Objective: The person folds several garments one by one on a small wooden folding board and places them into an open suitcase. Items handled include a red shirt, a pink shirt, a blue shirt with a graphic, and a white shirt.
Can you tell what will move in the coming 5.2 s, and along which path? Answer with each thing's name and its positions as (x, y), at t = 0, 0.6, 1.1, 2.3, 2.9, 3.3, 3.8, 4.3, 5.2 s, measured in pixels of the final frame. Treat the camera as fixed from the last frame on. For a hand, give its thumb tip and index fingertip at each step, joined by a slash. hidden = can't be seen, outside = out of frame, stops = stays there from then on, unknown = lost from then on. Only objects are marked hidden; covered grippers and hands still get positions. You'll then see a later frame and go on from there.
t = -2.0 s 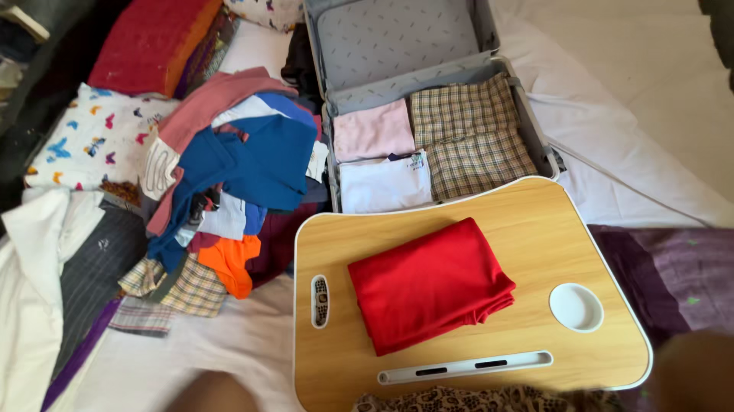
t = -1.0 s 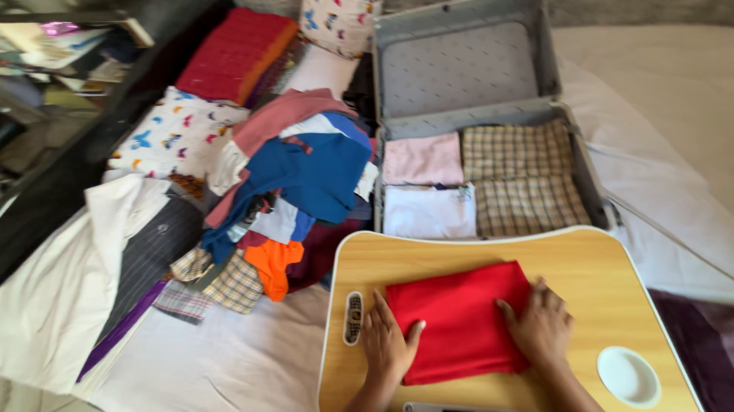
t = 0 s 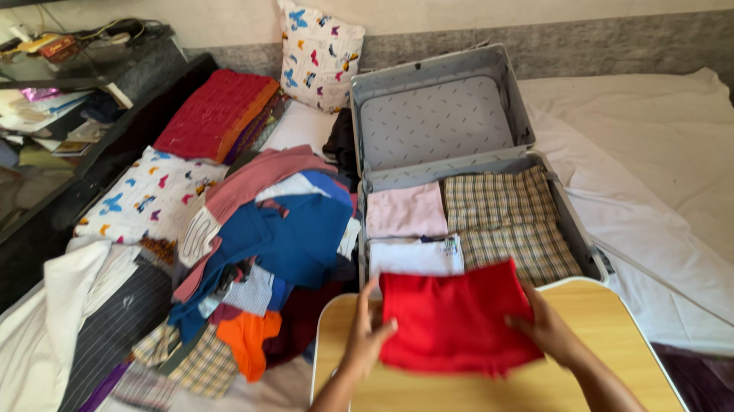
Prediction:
red shirt: (456, 320) (414, 196) (415, 199) (408, 213) stops
pink shirt with gray and white panels: (250, 181) (250, 181) (250, 181) (250, 181) (241, 186) (263, 194) (403, 301) (482, 349) (487, 371)
left hand: (395, 326)/(375, 286) (395, 226)/(388, 201) (384, 232)/(386, 203) (208, 275)/(197, 251) (188, 248)/(184, 243) (227, 227)/(218, 212) (373, 350)/(380, 324) outside outside/(333, 393)
right hand: (506, 318)/(512, 281) (454, 214)/(462, 199) (454, 215)/(455, 211) (347, 300)/(337, 286) (336, 288)/(329, 276) (354, 274)/(346, 266) (446, 257)/(438, 254) (590, 374)/(594, 363) outside

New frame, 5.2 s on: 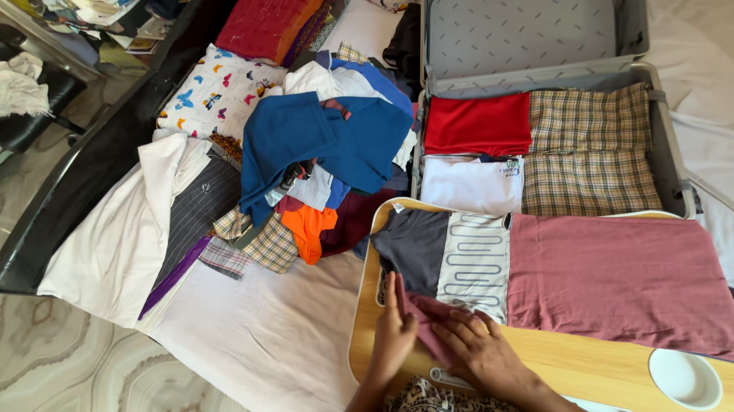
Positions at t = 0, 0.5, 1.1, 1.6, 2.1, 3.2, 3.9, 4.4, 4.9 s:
pink shirt with gray and white panels: (545, 278) (553, 274) (553, 266) (550, 258) (546, 247) (555, 272) (541, 274) (520, 271) (514, 277)
left hand: (415, 314)/(389, 273) (378, 299)/(369, 273) (404, 277)/(377, 243) (418, 282)/(407, 253) (449, 284)/(430, 245) (407, 309)/(381, 291) (398, 271)/(382, 267) (360, 286)/(357, 249) (389, 283)/(387, 249)
right hand: (451, 370)/(442, 327) (447, 358)/(444, 345) (461, 254)/(469, 232) (433, 297)/(436, 259) (470, 306)/(500, 263) (472, 328)/(466, 276) (445, 303)/(434, 279) (408, 310)/(408, 268) (639, 278)/(679, 262)

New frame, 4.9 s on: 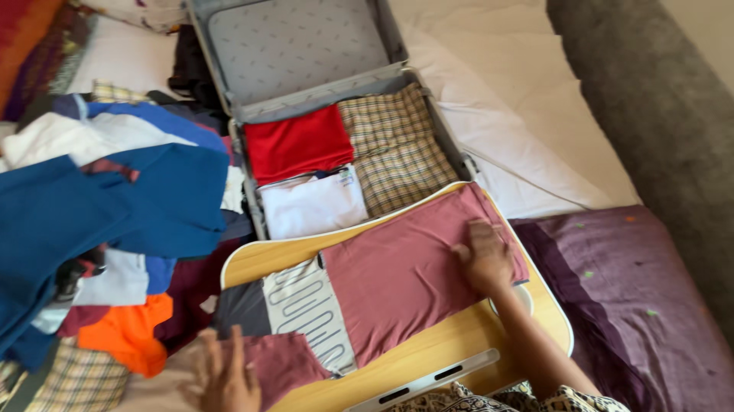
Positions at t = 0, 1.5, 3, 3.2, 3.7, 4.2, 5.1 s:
pink shirt with gray and white panels: (373, 292) (391, 286) (437, 257) (437, 255) (436, 259) (437, 261) (430, 260)
left hand: (258, 360)/(240, 324) (222, 359)/(225, 340) (449, 341)/(448, 290) (449, 344)/(448, 291) (444, 339)/(444, 289) (449, 353)/(449, 298) (445, 351)/(453, 298)
right hand: (456, 247)/(474, 224) (344, 347)/(328, 304) (516, 237)/(516, 209) (501, 220)/(501, 208) (518, 246)/(523, 250) (473, 230)/(478, 216) (466, 200)/(472, 197)

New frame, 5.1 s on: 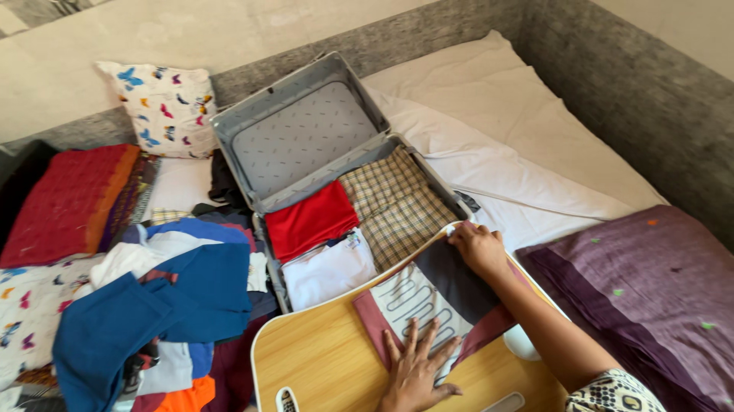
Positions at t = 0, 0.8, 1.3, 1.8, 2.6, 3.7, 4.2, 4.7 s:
pink shirt with gray and white panels: (436, 303) (448, 295) (451, 292) (455, 298) (459, 303) stops
left hand: (462, 394)/(457, 336) (463, 391)/(452, 333) (469, 391)/(451, 333) (451, 362)/(432, 325) (422, 307)/(385, 286) (434, 320)/(395, 287) (436, 316)/(399, 287) (438, 311)/(398, 282)
right hand: (453, 240)/(459, 236) (438, 351)/(430, 309) (424, 334)/(412, 301) (426, 301)/(422, 267) (425, 307)/(416, 276) (434, 311)/(428, 276) (437, 310)/(430, 276) (437, 304)/(432, 273)

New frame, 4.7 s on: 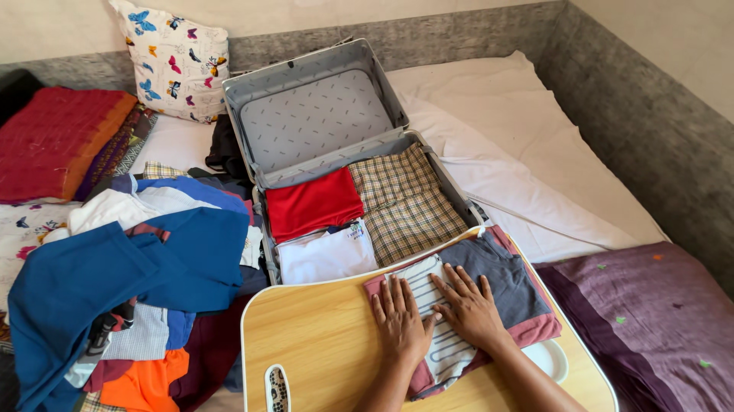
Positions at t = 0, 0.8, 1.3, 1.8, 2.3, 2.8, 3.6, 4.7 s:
pink shirt with gray and white panels: (461, 309) (461, 309) (461, 309) (461, 309) (461, 309) (461, 309) (461, 309) (442, 315)
left hand: (437, 314)/(400, 279) (418, 309)/(394, 276) (433, 316)/(397, 281) (432, 318)/(400, 283) (439, 315)/(402, 280) (437, 313)/(422, 281) (428, 306)/(399, 273) (405, 303)/(385, 275)
right hand: (436, 306)/(435, 274) (405, 339)/(402, 302) (474, 283)/(491, 254) (435, 292)/(441, 258) (457, 272)/(472, 241) (449, 289)/(449, 272) (424, 308)/(423, 268) (438, 281)/(429, 256)

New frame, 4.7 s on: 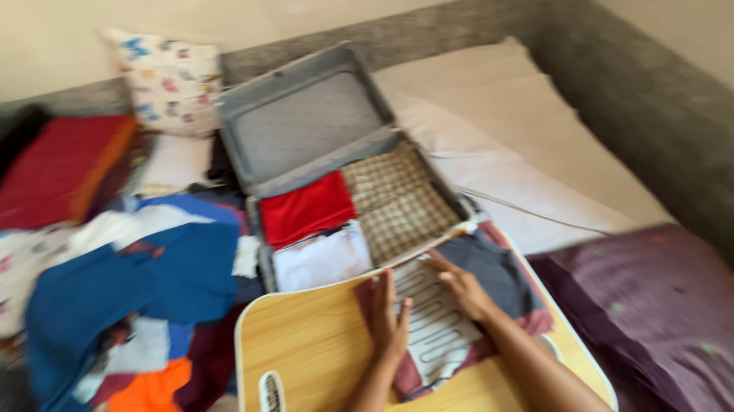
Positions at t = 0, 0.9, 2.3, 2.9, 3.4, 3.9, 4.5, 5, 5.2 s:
pink shirt with gray and white panels: (450, 309) (459, 310) (438, 319) (435, 321) (426, 328) stops
wooden folding lap table: (415, 355) (415, 355) (415, 355) (415, 355) (415, 355) (411, 363) (420, 382) outside outside
left hand: (408, 298)/(388, 272) (377, 302)/(368, 307) (381, 306)/(371, 282) (432, 330)/(427, 290) (371, 330)/(365, 304) (260, 376)/(250, 367) (250, 348)/(239, 331) (192, 376)/(181, 351) (177, 388)/(166, 361)
right hand: (440, 275)/(433, 251) (418, 397)/(410, 380) (482, 293)/(488, 265) (435, 326)/(444, 289) (534, 294)/(556, 272) (534, 283)/(532, 267) (529, 259)/(522, 229) (535, 243)/(519, 213) (547, 239)/(527, 204)

